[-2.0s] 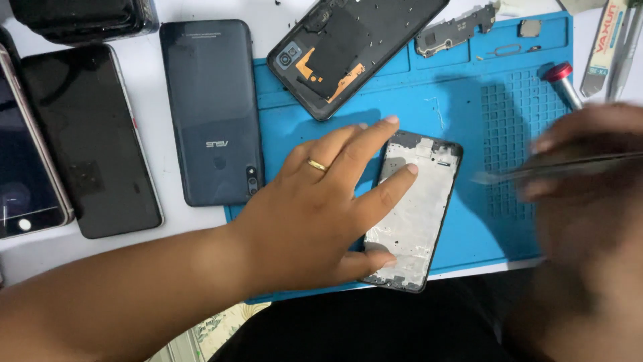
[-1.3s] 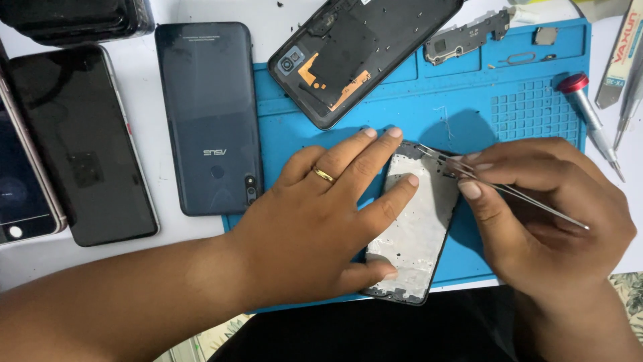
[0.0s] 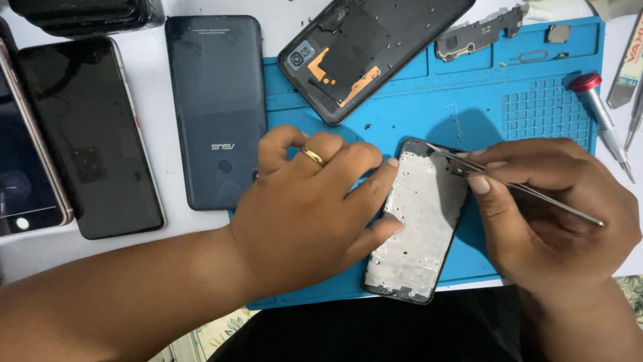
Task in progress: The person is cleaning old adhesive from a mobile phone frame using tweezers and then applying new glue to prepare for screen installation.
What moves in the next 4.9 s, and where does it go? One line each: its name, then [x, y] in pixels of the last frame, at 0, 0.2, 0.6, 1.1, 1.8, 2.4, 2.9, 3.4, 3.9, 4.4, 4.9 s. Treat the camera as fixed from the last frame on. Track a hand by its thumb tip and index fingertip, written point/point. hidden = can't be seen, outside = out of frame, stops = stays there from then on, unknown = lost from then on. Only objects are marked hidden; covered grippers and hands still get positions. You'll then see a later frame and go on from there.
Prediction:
curved metal tweezers: [514, 185] [505, 190] [489, 184] [508, 183] [495, 181] [503, 173] [500, 166] [499, 120] [508, 134] [536, 194] [576, 75]
left hand: [395, 227]/[387, 172] [395, 225]/[389, 171] [392, 227]/[390, 168] [396, 223]/[391, 167] [390, 229]/[389, 168] [393, 224]/[390, 170] [389, 226]/[390, 172] [388, 222]/[383, 174] [389, 227]/[386, 171] [395, 222]/[399, 196] [379, 191]/[351, 194]
right hand: [476, 170]/[490, 173] [471, 177]/[478, 178] [462, 180]/[461, 182] [466, 171]/[485, 172] [460, 171]/[460, 177] [463, 172]/[469, 171] [460, 161]/[477, 166] [450, 141]/[457, 140] [468, 156]/[473, 155] [485, 224]/[482, 202] [524, 80]/[492, 77]

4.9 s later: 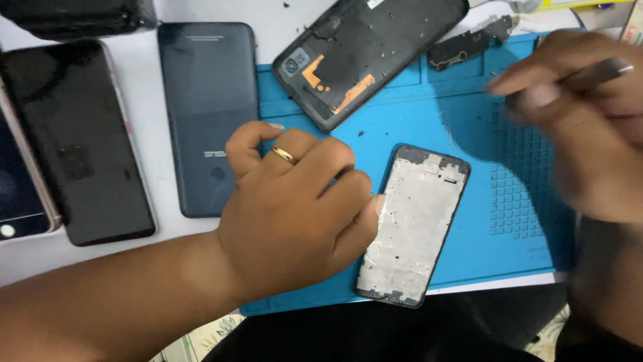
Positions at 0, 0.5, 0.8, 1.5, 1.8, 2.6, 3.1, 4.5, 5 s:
curved metal tweezers: [568, 86] [419, 161] [499, 109] [459, 138] [442, 153] [489, 132] [483, 131] [543, 94] [502, 119]
left hand: [376, 197]/[349, 201] [383, 225]/[378, 203] [385, 226]/[377, 203] [386, 220]/[377, 203] [387, 213]/[379, 203] [386, 218]/[381, 199] [387, 222]/[381, 201] [380, 315]/[404, 237] [386, 318]/[386, 252]
right hand: [518, 90]/[487, 86] [421, 143]/[423, 143] [483, 104]/[486, 122] [415, 153]/[447, 146] [431, 149]/[436, 137] [438, 165]/[432, 157] [437, 159]/[435, 154] [539, 109]/[505, 123] [477, 129]/[454, 145]

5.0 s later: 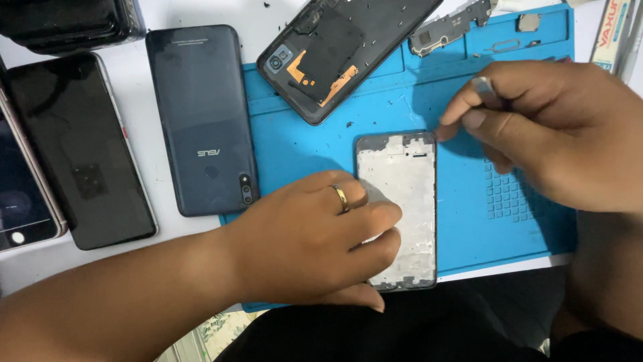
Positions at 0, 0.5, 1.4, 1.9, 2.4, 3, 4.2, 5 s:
curved metal tweezers: [489, 98] [527, 84] [517, 117] [518, 117] [509, 106] [495, 118] [423, 167] [433, 121]
left hand: [386, 304]/[381, 238] [392, 237]/[395, 183] [387, 238]/[388, 170] stops
right hand: [465, 110]/[444, 128] [546, 55]/[489, 81] [471, 115]/[469, 112] [470, 118]/[463, 126] [477, 124]/[437, 118] [456, 138]/[424, 133] [442, 129]/[420, 132] [412, 130]/[410, 126]

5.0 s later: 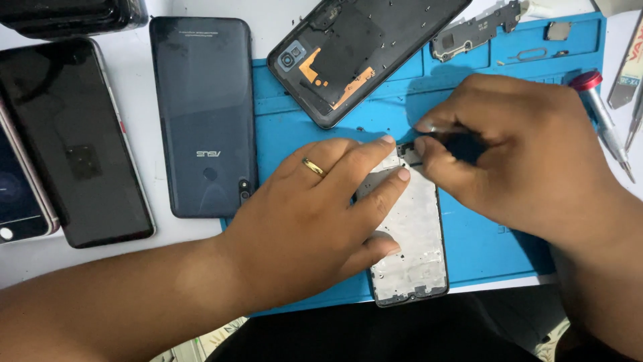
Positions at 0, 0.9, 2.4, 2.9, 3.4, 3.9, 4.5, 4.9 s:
curved metal tweezers: [450, 130] [458, 125] [450, 162] [433, 143] [561, 72] [464, 176] [475, 146] [463, 177]
left hand: [389, 247]/[400, 178] [388, 249]/[397, 177] [392, 249]/[399, 178] [390, 251]/[397, 178] [391, 247]/[398, 178] [390, 253]/[398, 177] [387, 270]/[398, 185] [386, 297]/[384, 249]
right hand: [427, 138]/[426, 134] [437, 135]/[434, 122] [430, 133]/[446, 132] [439, 145]/[443, 109] [498, 87]/[526, 69] [440, 202]/[458, 175] [440, 168]/[469, 152] [446, 205]/[449, 183]

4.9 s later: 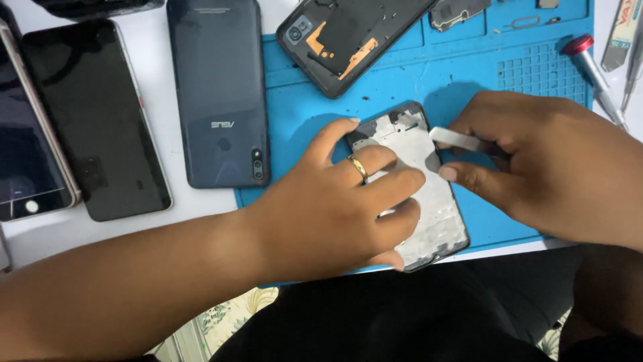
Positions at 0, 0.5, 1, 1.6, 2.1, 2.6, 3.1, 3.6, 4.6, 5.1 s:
phone frame with silver inner plate: [408, 187] [424, 189] [426, 197] [427, 196] [427, 196] [434, 195] [448, 190] [450, 189] stops
curved metal tweezers: [468, 143] [447, 198] [616, 202] [553, 186] [547, 187] [555, 202] [513, 182] [510, 180] [533, 194] [533, 195]
left hand: [398, 262]/[395, 208] [403, 230]/[363, 203] [398, 251]/[398, 175] [404, 250]/[404, 175] [405, 247]/[404, 177] [414, 247]/[407, 176] [425, 244]/[410, 171] stops
right hand: [453, 171]/[454, 151] [423, 244]/[450, 148] [634, 187]/[608, 168] [513, 182]/[510, 175] [504, 180]/[496, 177] [518, 199]/[478, 188] [548, 220]/[518, 191] [546, 220]/[516, 193] [536, 225]/[492, 190] [539, 222]/[497, 191]

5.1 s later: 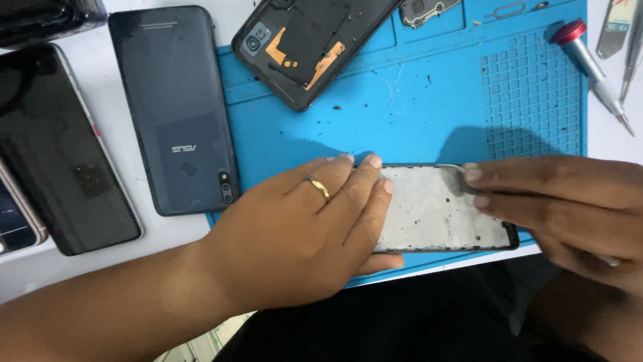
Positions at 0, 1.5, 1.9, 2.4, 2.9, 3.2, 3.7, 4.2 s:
curved metal tweezers: [520, 203] [514, 202] [521, 200] [515, 201] [497, 199] [477, 196] [473, 197] [512, 195]
right hand: [528, 233]/[482, 199] [511, 212]/[472, 204] [513, 208]/[479, 199] [508, 222]/[475, 197] [496, 222]/[458, 199] [482, 210]/[441, 200] [477, 214]/[440, 203] [506, 230]/[460, 201]

